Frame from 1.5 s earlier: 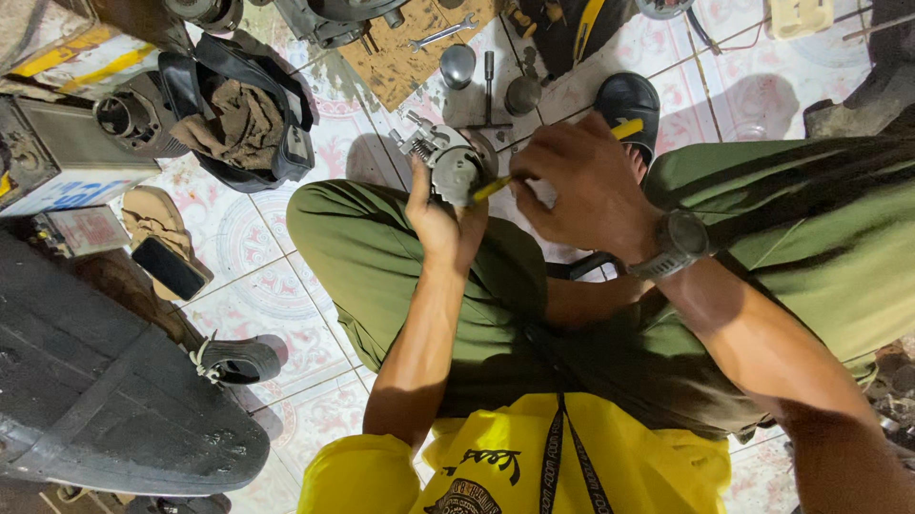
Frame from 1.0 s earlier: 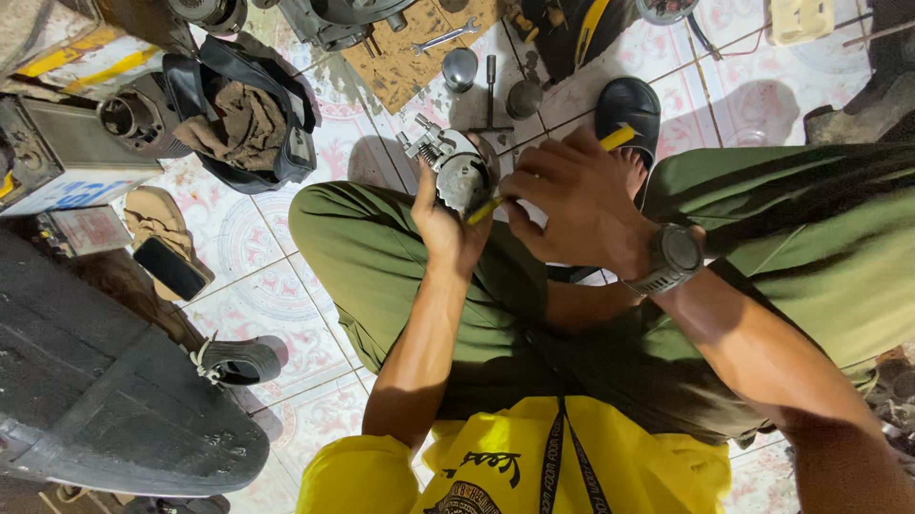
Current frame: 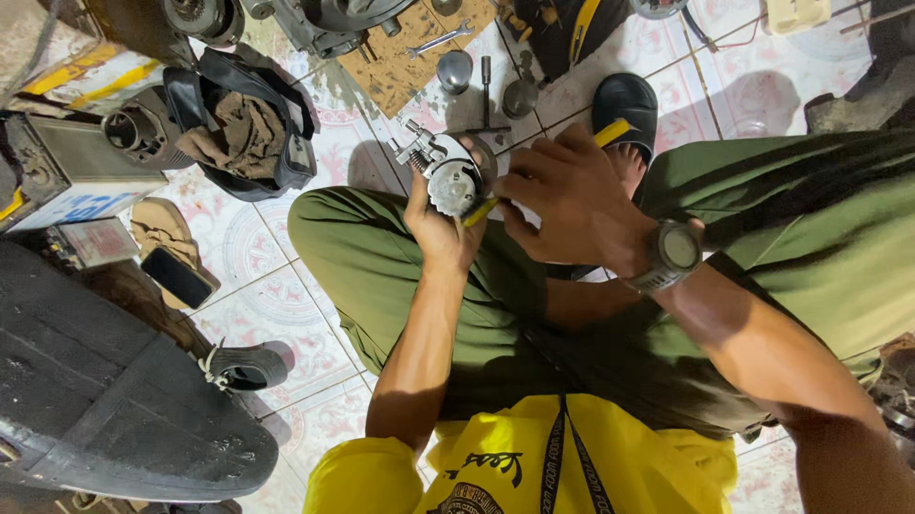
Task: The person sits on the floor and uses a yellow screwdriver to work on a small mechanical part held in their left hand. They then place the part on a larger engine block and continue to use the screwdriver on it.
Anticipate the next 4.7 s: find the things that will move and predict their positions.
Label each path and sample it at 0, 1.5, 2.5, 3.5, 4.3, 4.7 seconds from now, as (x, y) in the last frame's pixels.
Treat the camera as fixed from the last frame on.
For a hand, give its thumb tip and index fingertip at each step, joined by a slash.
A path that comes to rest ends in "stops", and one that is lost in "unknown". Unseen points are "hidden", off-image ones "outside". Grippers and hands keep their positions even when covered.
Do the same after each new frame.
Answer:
yellow-handled wire brush: (548, 173) (561, 157) (568, 157) (565, 162) (561, 166) (552, 172)
right hand: (496, 196)/(501, 197) (514, 186)/(518, 181) (518, 183)/(525, 181) (522, 182)/(530, 192) (510, 195)/(514, 188) (503, 196)/(508, 190)

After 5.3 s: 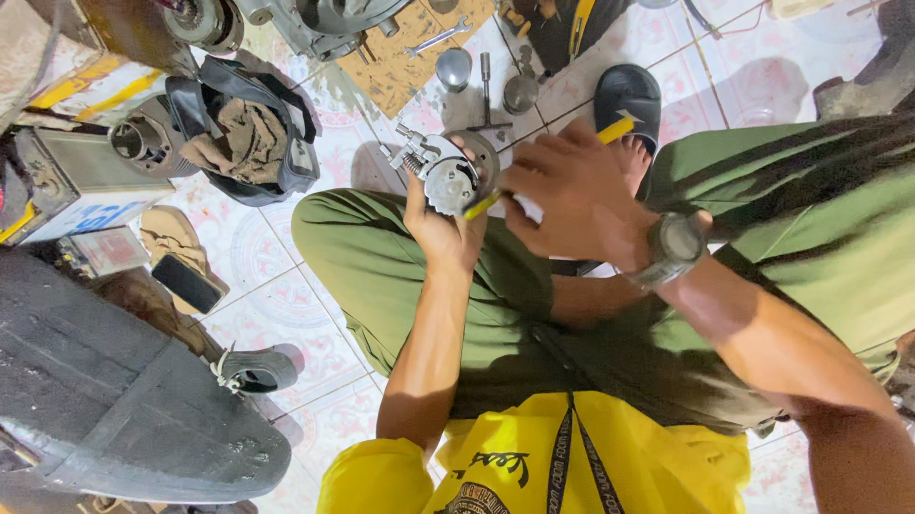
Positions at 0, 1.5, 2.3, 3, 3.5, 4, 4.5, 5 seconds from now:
yellow-handled wire brush: (549, 170) (526, 221) (534, 227) (524, 225) (535, 229) stops
left hand: (412, 165)/(440, 144) (409, 170)/(433, 143) (404, 171)/(428, 147) (406, 172)/(430, 146) (396, 174)/(415, 146) stops
right hand: (497, 196)/(509, 190) (486, 213)/(502, 231) (495, 219)/(508, 234) (483, 215)/(497, 226) (496, 222)/(506, 234) (485, 220)/(494, 229) stops

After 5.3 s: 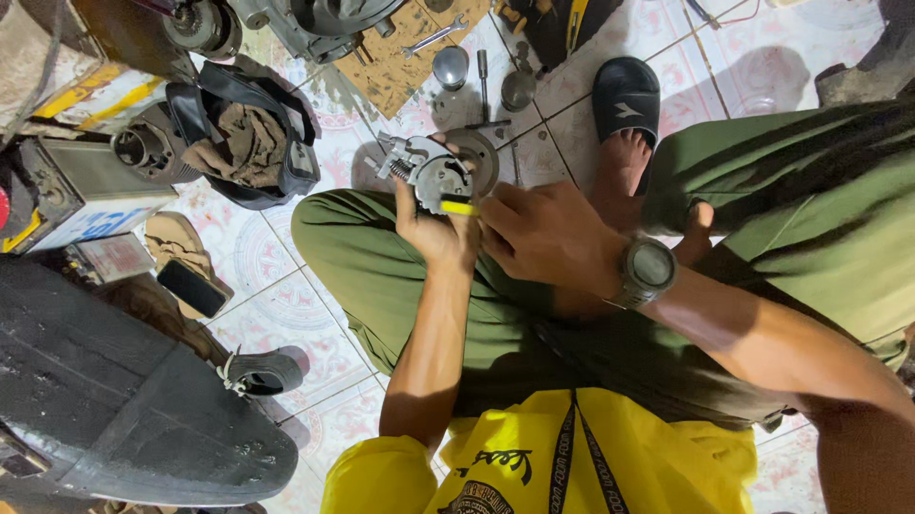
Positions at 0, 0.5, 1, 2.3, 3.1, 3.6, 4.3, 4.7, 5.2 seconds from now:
left hand: (400, 174)/(417, 143) (403, 178)/(424, 145) (406, 175)/(424, 143) (413, 177)/(427, 143) (412, 178)/(423, 151) stops

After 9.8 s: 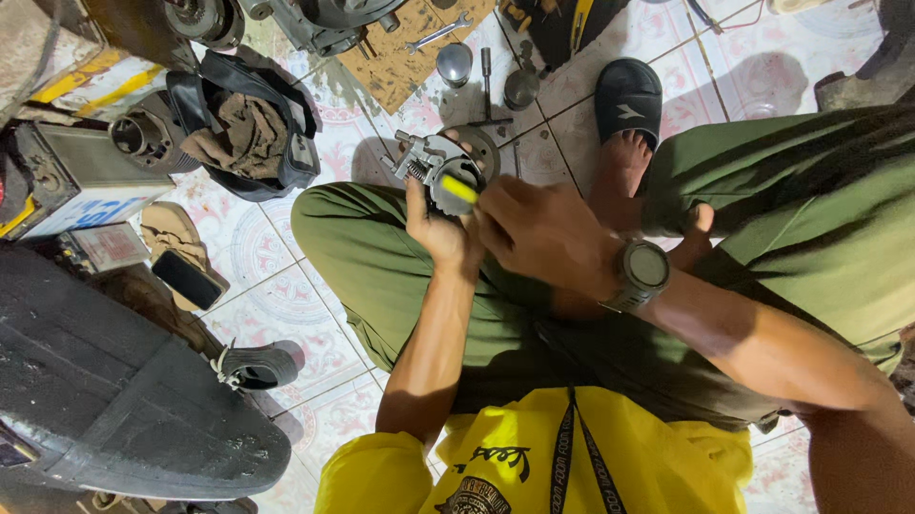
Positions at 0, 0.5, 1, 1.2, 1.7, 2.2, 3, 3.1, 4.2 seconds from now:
yellow-handled wire brush: (518, 220) (517, 219) (515, 223) (515, 223) (513, 224) (506, 234) (497, 236) (497, 236) (557, 134)
left hand: (416, 174)/(433, 142) (413, 175)/(427, 142) (414, 175)/(431, 141) (419, 179)/(434, 146) (413, 175)/(429, 138) (416, 180)/(408, 150) (419, 182)/(399, 152) (419, 183)/(397, 152) (419, 168)/(445, 138)
right hand: (477, 211)/(489, 216) (480, 209)/(485, 207) (478, 212)/(483, 211) (483, 208)/(485, 208) (482, 207)/(486, 213) (473, 210)/(485, 215) (469, 212)/(488, 208) (467, 217)/(487, 209) (510, 160)/(506, 146)

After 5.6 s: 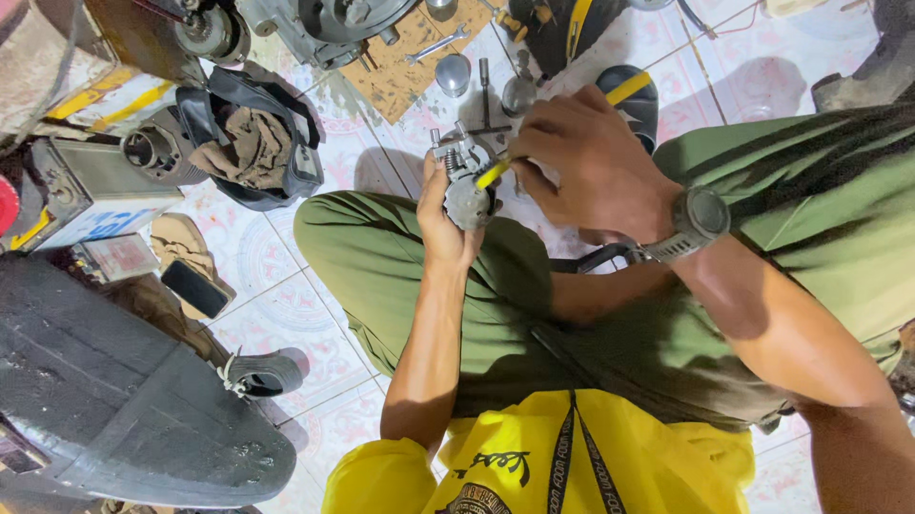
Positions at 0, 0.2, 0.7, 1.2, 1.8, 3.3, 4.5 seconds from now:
grey metal gear mechanism with spring: (466, 186) (471, 183) (470, 184) (471, 188) (478, 188) (540, 97) (490, 138)
yellow-handled wire brush: (560, 133) (549, 146) (559, 139) (564, 136) (596, 132) outside (571, 53)
left hand: (443, 163)/(452, 150) (451, 163)/(461, 155) (449, 161)/(460, 149) (449, 162)/(458, 152) (458, 156)/(469, 143) (510, 74)/(500, 52) (499, 137)/(447, 87)
right hand: (516, 159)/(521, 157) (503, 179)/(504, 176) (513, 178)/(519, 173) (517, 173)/(522, 168) (542, 166)/(549, 164) outside/(593, 2) (531, 46)/(526, 38)

